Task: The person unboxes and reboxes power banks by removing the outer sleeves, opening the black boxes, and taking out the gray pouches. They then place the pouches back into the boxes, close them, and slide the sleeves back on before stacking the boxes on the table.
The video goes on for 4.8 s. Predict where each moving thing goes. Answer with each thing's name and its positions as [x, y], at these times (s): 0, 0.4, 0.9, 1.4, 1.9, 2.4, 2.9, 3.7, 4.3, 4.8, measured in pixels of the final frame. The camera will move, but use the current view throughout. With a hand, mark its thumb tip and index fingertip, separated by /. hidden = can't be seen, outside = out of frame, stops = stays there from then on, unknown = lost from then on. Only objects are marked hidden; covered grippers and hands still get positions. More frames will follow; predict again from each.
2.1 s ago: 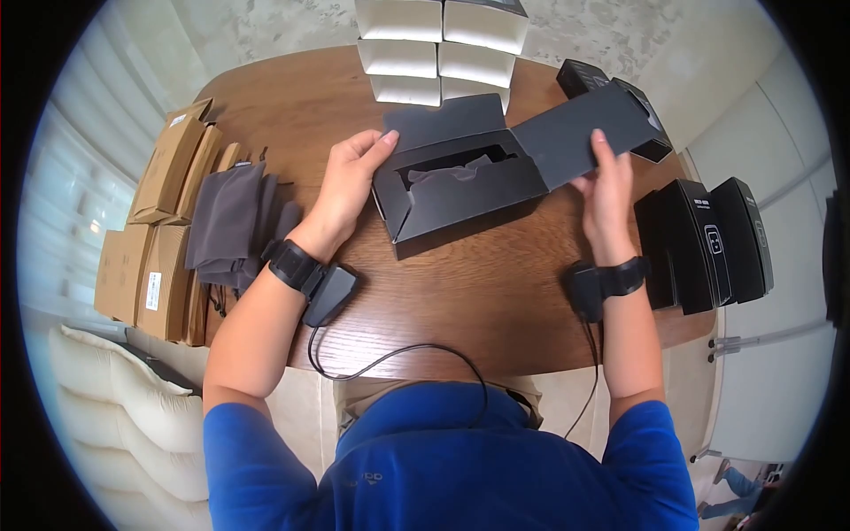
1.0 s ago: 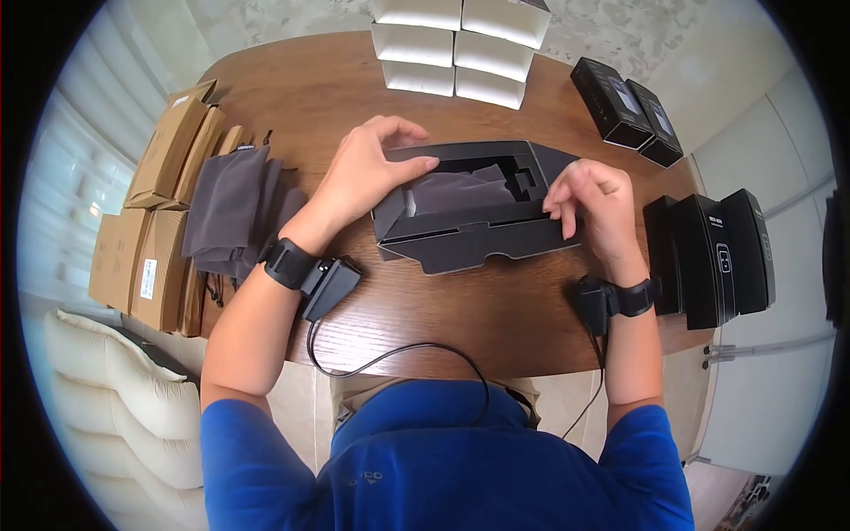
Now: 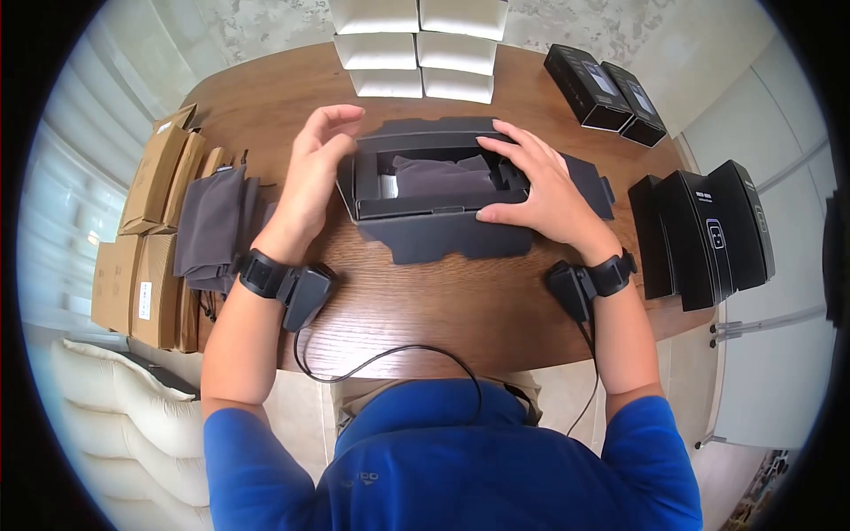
black box with robot face logo: [441, 190] [449, 183] [453, 187] [450, 200] [448, 212] [433, 149] [433, 149] [433, 149] [433, 149] [437, 188]
gray drawstring pouch: [442, 178] [442, 178] [442, 178] [434, 181] [413, 132] [474, 197] [465, 188] [436, 214] [458, 160] [192, 136]
left hand: [359, 138]/[361, 113] [365, 159]/[363, 135] [407, 166]/[405, 160] [409, 188]/[415, 165] [369, 118]/[370, 118] [414, 166]/[438, 176] [443, 183]/[450, 168] [414, 152]/[431, 146] [419, 157]/[436, 143] [140, 137]/[145, 122]
right hand: [479, 218]/[486, 144] [490, 209]/[490, 141] [493, 213]/[487, 151] [484, 221]/[474, 161] [502, 170]/[516, 108] [493, 196]/[495, 135] [503, 169]/[491, 155] [477, 213]/[490, 207] [538, 132]/[528, 135] [521, 141]/[517, 151]

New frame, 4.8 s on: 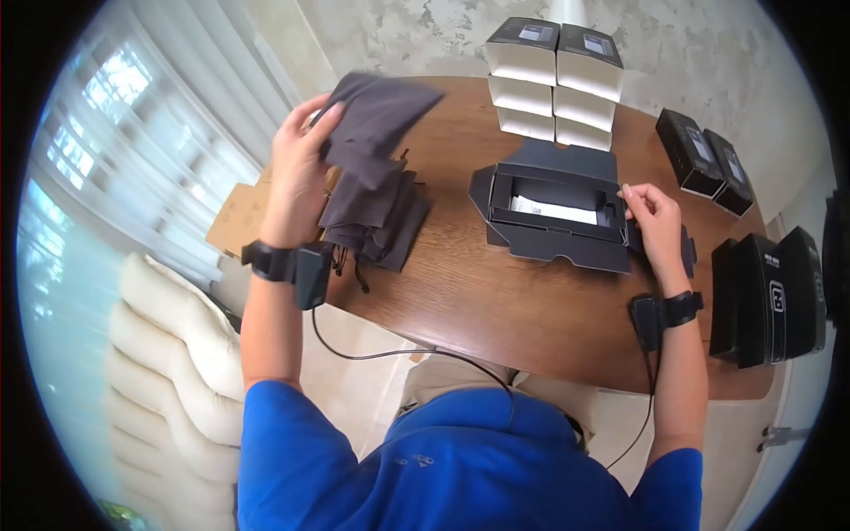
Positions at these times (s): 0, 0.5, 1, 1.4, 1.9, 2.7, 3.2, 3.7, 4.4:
gray drawstring pouch: [372, 122] [386, 173] [368, 179] stops
left hand: [335, 106]/[334, 98] [392, 191]/[379, 151] [392, 196]/[376, 169] [507, 218]/[496, 172] [522, 163]/[517, 151] [478, 143]/[506, 157] [485, 168]/[491, 164] [517, 174]/[523, 165] [512, 173]/[524, 172]
right hand: [625, 188]/[622, 197] [620, 194]/[619, 200] [619, 196]/[619, 200] [614, 202]/[616, 205] [602, 223]/[607, 204] [579, 251]/[586, 225] [620, 203]/[620, 195] [624, 216]/[621, 188] [622, 238]/[623, 190]

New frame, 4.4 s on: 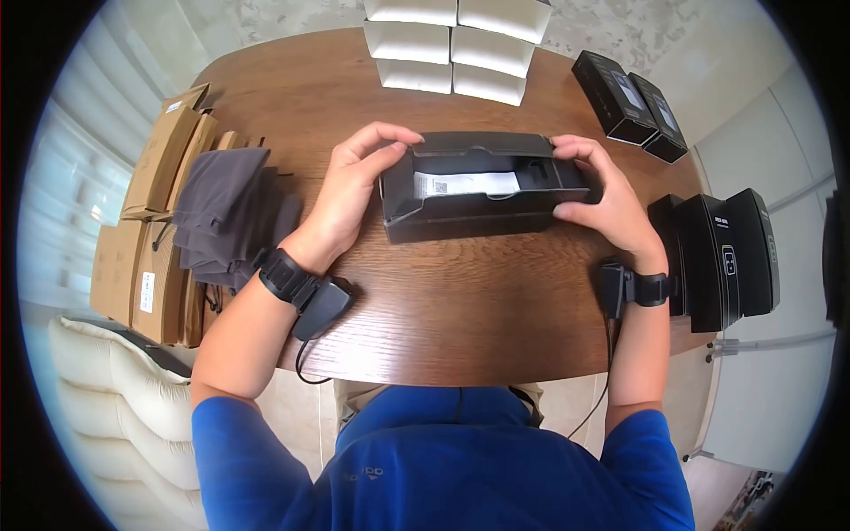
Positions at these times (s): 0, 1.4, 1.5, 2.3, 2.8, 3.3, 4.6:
black box with robot face logo: [467, 189] [474, 187] [475, 187] [488, 202] [475, 198] [476, 210] [478, 215]
left hand: [403, 146]/[419, 143] [437, 178]/[443, 161] [436, 179]/[442, 161] [449, 202]/[467, 181] [410, 136]/[452, 169] [426, 149]/[449, 150] [441, 193]/[435, 143]
right hand: [555, 213]/[552, 153] [624, 149]/[604, 188] [600, 168]/[589, 214] [603, 153]/[618, 125] [525, 232]/[476, 207] [509, 255]/[472, 227] [517, 232]/[506, 194]

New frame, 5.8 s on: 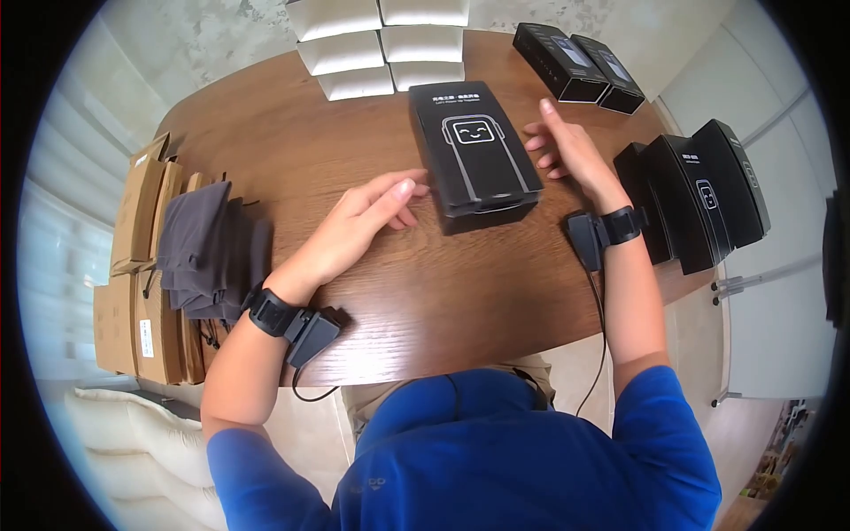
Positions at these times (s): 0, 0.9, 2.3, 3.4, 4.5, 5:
black box with robot face logo: [474, 150] [423, 148] [729, 189] [709, 175] stops
left hand: [405, 181]/[417, 169] [414, 185]/[412, 167] [429, 223]/[434, 214] [431, 229]/[435, 221] [434, 233]/[433, 226] [432, 237]/[434, 226]
right hand: [546, 101]/[532, 132] [485, 169]/[468, 115] [780, 228]/[752, 219] [680, 294]/[681, 292] [607, 219]/[613, 184] [617, 142]/[629, 126]

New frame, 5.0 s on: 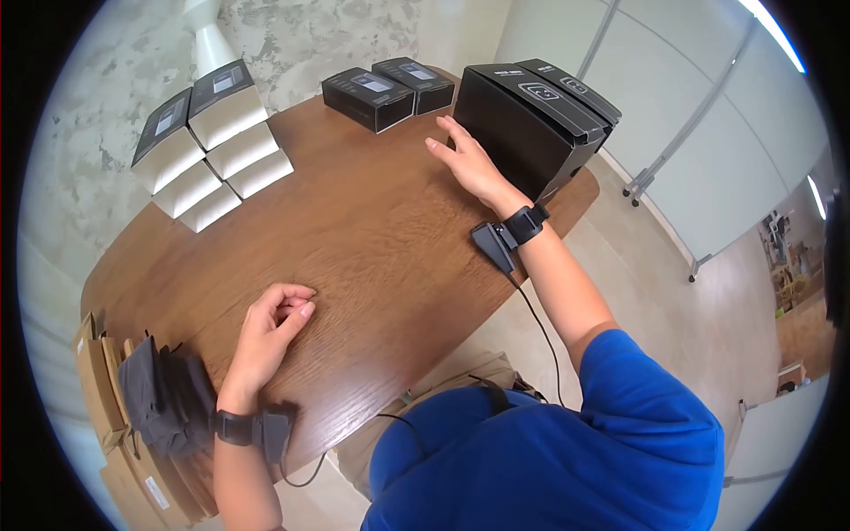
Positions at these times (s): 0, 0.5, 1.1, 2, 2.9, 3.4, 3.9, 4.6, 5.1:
black 130W power bank sleeve: [368, 98] [368, 98] [368, 98] [368, 98] [368, 108] [350, 172] [319, 218] [294, 216] [294, 218]
left hand: [310, 308]/[310, 298] [310, 307]/[311, 299] [307, 307]/[308, 296] [373, 146]/[358, 127] [406, 106]/[386, 91] [371, 225]/[368, 177] [254, 264]/[259, 281] [253, 271]/[268, 279] [266, 277]/[274, 276]
right hand: [428, 141]/[439, 119] [434, 190]/[421, 175] [461, 187]/[442, 179] [341, 200]/[343, 206] [342, 228]/[337, 229] [429, 156]/[371, 190] [351, 155]/[342, 157] [344, 168]/[332, 158] [343, 172]/[328, 146]

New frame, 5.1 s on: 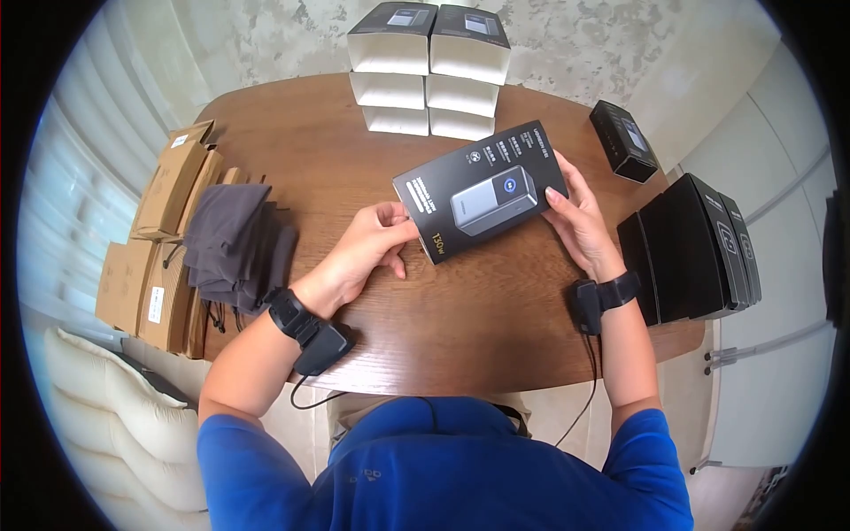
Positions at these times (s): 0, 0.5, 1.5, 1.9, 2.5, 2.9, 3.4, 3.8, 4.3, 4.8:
black 130W power bank sleeve: [482, 190] [476, 195] [483, 202] [554, 169] [546, 160] [526, 181] [508, 222] [505, 238] [496, 242] [453, 130]
black box with robot face logo: hidden hidden hidden [416, 161] [412, 174] [398, 161] [409, 160] [409, 160] [409, 160] hidden
left hand: [425, 220]/[426, 222] [426, 230]/[415, 204] [430, 223]/[419, 206] [344, 161]/[363, 155] [348, 160]/[367, 164] [345, 164]/[365, 175] [365, 171]/[356, 149] [451, 259]/[457, 215] [417, 244]/[453, 217] [339, 169]/[364, 116]
right hand: [549, 186]/[545, 151] [548, 179]/[551, 172] [553, 179]/[540, 185] [597, 164]/[585, 171] [610, 169]/[586, 166] [596, 167]/[572, 168] [573, 169]/[553, 178] [560, 176]/[546, 190] [562, 173]/[542, 180] [550, 180]/[535, 189]

